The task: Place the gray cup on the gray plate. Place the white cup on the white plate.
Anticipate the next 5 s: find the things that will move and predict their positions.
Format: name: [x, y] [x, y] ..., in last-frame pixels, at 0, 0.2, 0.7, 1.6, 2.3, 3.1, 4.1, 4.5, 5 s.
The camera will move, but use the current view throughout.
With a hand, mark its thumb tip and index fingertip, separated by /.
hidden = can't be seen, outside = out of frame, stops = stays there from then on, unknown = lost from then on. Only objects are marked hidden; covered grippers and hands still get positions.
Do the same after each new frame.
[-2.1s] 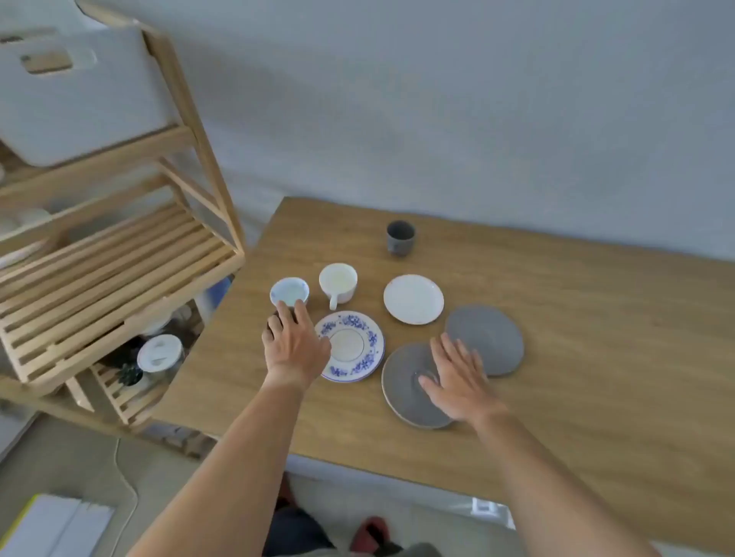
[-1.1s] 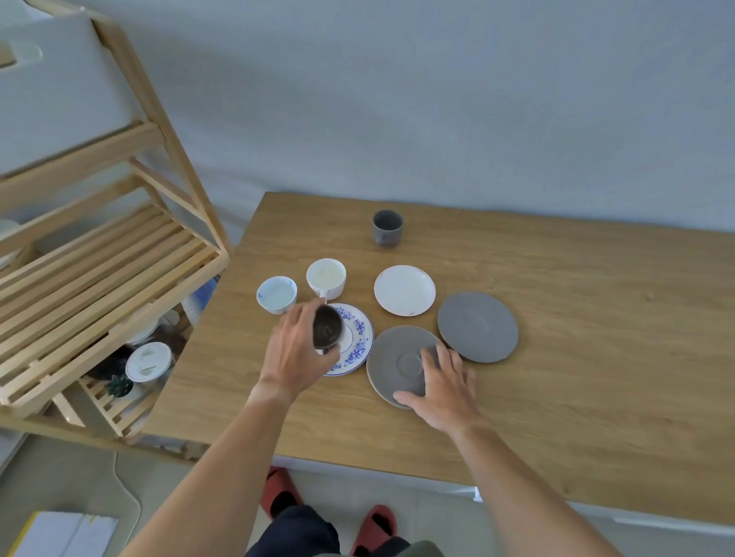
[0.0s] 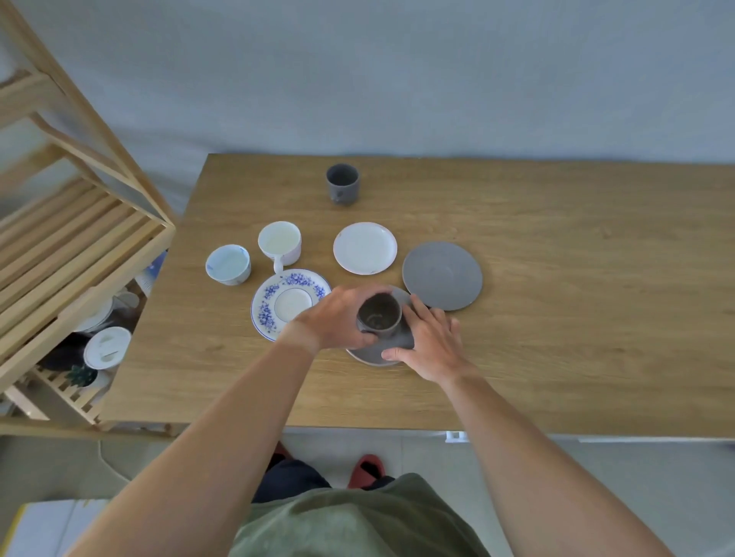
gray cup: [342, 184] [342, 184] [342, 184] [342, 184] [356, 170] [444, 247] [453, 250] stops
left hand: [377, 337]/[391, 291] [381, 336]/[392, 288] [377, 309]/[371, 265] [346, 216]/[328, 202] [345, 182]/[346, 191] [423, 258]/[423, 258] [359, 236]/[343, 218] [299, 249]/[265, 222] [298, 244]/[269, 224]
right hand: [382, 352]/[400, 303] [384, 347]/[407, 298] [406, 341]/[427, 299] [422, 270]/[410, 233] [464, 253]/[455, 228] [462, 279]/[475, 257] [440, 211]/[456, 185] [382, 251]/[385, 214] [372, 269]/[379, 229]

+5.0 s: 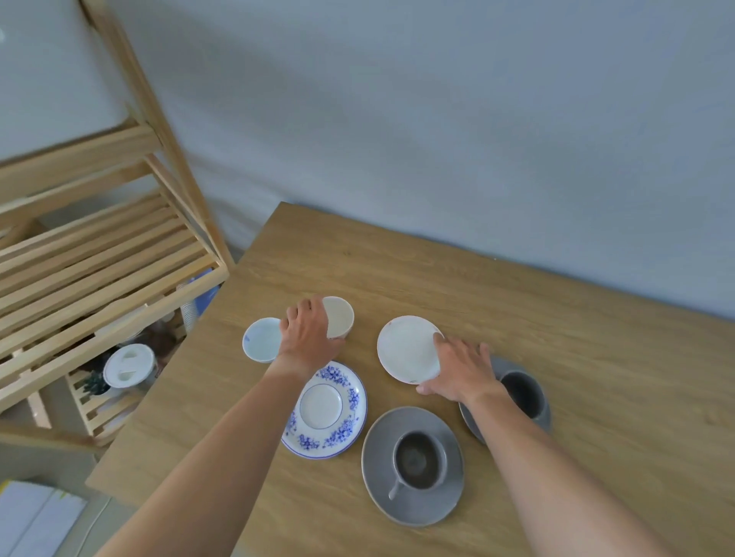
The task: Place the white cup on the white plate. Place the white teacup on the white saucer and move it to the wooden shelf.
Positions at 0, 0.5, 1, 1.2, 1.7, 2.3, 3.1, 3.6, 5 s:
white cup with handle: [334, 317] [385, 306] [406, 318] stops
plain white saucer: [410, 349] [404, 332] [408, 330] stops
bluish-white teacup: [263, 340] [263, 340] [263, 340] [263, 340] [263, 340] [263, 340] [259, 344] [279, 375] [159, 355]
blue floral saucer: [323, 409] [323, 409] [323, 409] [323, 409] [323, 409] [323, 409] [300, 402] [291, 397] [170, 363]
left hand: [344, 336]/[320, 305] [387, 331]/[377, 287] [404, 344]/[402, 297] [406, 341]/[402, 294] [398, 345]/[392, 285] [294, 349]/[292, 297] [271, 367]/[268, 318] [279, 403]/[283, 346] [164, 383]/[148, 333]
right hand: [418, 388]/[435, 338] [404, 368]/[432, 328] [406, 359]/[436, 322] [413, 365]/[444, 320] [427, 365]/[460, 301] [377, 388]/[401, 350] [305, 430]/[345, 365] [292, 432]/[335, 362] [208, 370]/[208, 356]

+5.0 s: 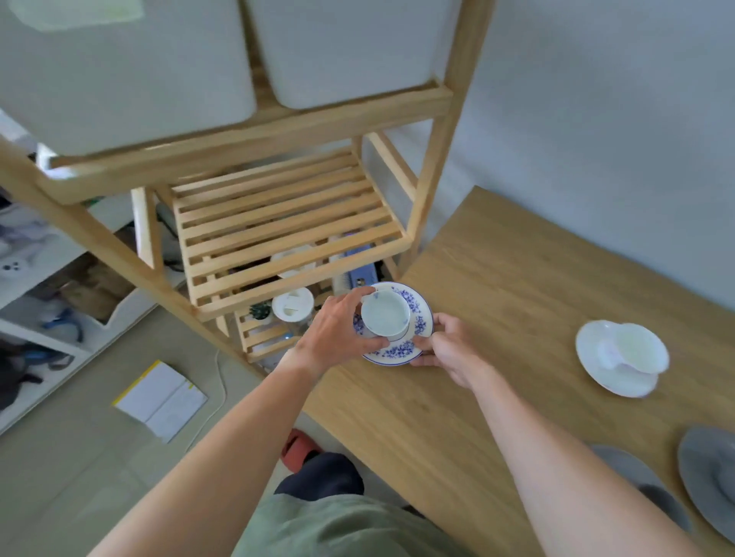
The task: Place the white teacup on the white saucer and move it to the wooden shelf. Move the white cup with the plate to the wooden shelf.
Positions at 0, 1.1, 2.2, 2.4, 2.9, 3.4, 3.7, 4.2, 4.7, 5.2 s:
white cup with handle: [635, 350] [635, 350] [635, 350] [635, 350] [635, 350] [635, 350] [623, 345] [521, 287] [351, 224] [320, 203]
plain white saucer: [617, 359] [617, 359] [617, 359] [617, 359] [617, 359] [617, 359] [602, 357] [511, 304] [351, 241] [325, 218]
bluish-white teacup: [385, 315] [246, 222] [247, 204] stops
blue floral saucer: [392, 325] [253, 231] [248, 212] stops
left hand: [389, 344]/[374, 290] [252, 238]/[224, 222] [243, 236]/[215, 210] [292, 243]/[263, 215] [513, 305]/[492, 263] [622, 377]/[603, 335] [593, 348]/[586, 348] [492, 283]/[491, 286] [319, 233]/[324, 232] [299, 222]/[296, 204]
right hand: [413, 340]/[416, 328] [272, 245]/[281, 239] [296, 239]/[309, 219] [354, 249]/[371, 222] [593, 302]/[630, 283] [669, 384]/[674, 378] [628, 381]/[637, 376] [537, 323]/[537, 314] [373, 244]/[375, 239] [344, 224]/[346, 219]

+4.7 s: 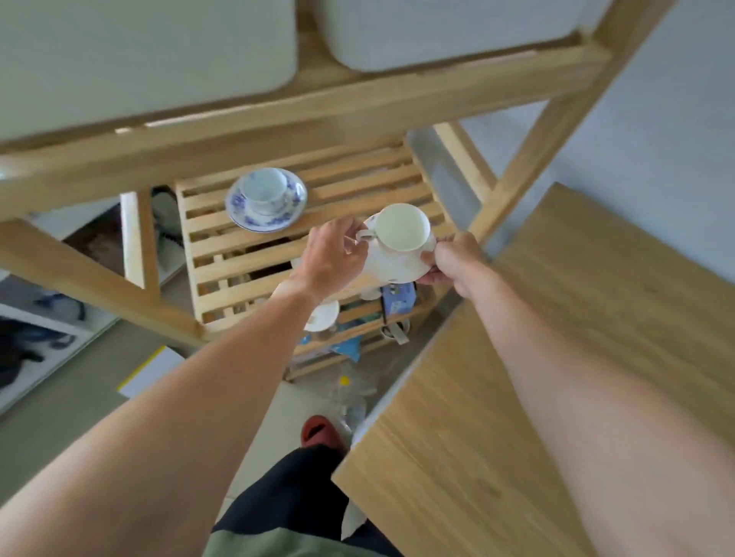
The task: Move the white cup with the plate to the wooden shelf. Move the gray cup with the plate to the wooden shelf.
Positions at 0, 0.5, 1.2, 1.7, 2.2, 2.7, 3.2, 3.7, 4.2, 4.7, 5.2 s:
gray cup: outside outside outside outside outside outside outside outside [706, 413] [405, 272] [277, 254]
gray saucer: outside outside outside outside outside outside outside outside [653, 409] [398, 289] [289, 276]
white cup with handle: [401, 231] [357, 196] [350, 176] stops
plain white saucer: [396, 250] [360, 214] [351, 191] stops
left hand: [360, 243]/[366, 241] [332, 222]/[328, 197] [317, 232]/[313, 192] [321, 244]/[322, 201] [509, 329]/[481, 283] outside outside outside [644, 400]/[645, 402] [374, 288]/[373, 284] [260, 276]/[257, 279]
right hand: [425, 256]/[429, 251] [385, 223]/[387, 216] [383, 185]/[390, 192] [389, 211]/[415, 179] [590, 304]/[599, 268] outside outside outside [691, 412]/[690, 374] [430, 279]/[422, 252] [317, 261]/[313, 236]

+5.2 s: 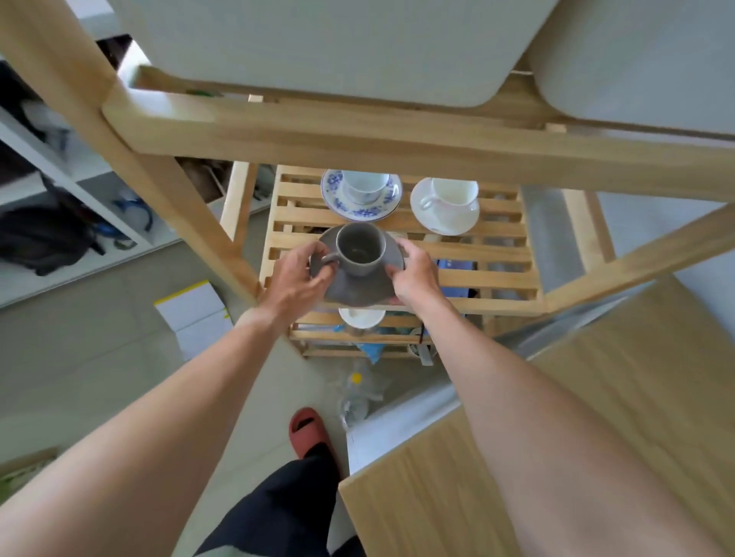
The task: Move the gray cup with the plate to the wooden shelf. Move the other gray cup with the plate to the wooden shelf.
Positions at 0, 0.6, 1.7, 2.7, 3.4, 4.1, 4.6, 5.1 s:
gray cup: outside outside outside outside outside [498, 312] [487, 261] [488, 253]
gray saucer: outside outside outside outside outside [476, 321] [469, 279] [471, 272]
gray saucer: [357, 270] [352, 259] stops
left hand: [334, 263]/[332, 265] [327, 252]/[327, 251] [449, 411]/[424, 333] outside outside [461, 325]/[456, 325] [460, 277]/[456, 273] [466, 271]/[460, 268]
right hand: [389, 266]/[393, 239] [379, 256]/[386, 230] [555, 390]/[590, 347] outside outside [522, 341]/[523, 340] [508, 293]/[511, 290] [508, 281]/[511, 281]

